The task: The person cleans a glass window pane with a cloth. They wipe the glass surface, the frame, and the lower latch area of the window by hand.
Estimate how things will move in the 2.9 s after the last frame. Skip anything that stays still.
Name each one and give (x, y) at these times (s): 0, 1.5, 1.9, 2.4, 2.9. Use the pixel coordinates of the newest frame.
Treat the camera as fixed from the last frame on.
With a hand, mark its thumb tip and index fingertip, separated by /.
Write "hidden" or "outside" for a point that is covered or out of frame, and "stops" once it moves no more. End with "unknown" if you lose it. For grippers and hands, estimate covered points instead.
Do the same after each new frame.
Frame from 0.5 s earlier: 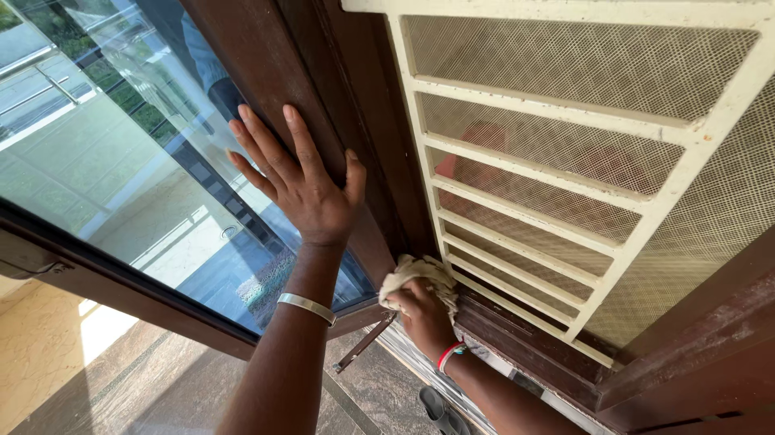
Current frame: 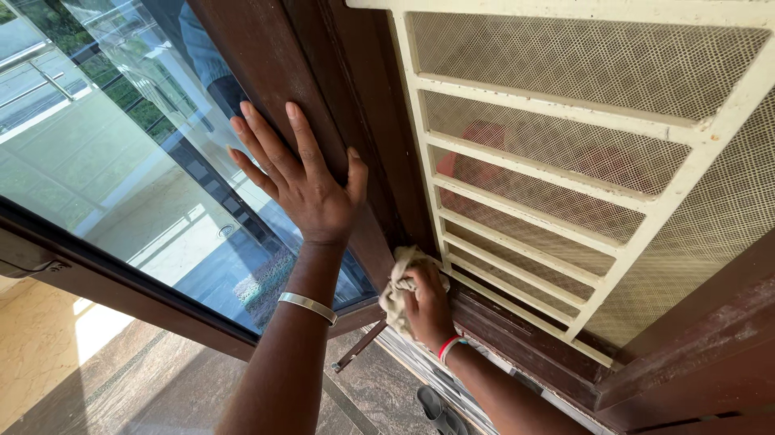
right hand: (406, 284)/(405, 273) (416, 258)/(413, 248) (405, 261)/(398, 251) (410, 270)/(402, 258) (411, 266)/(404, 256)

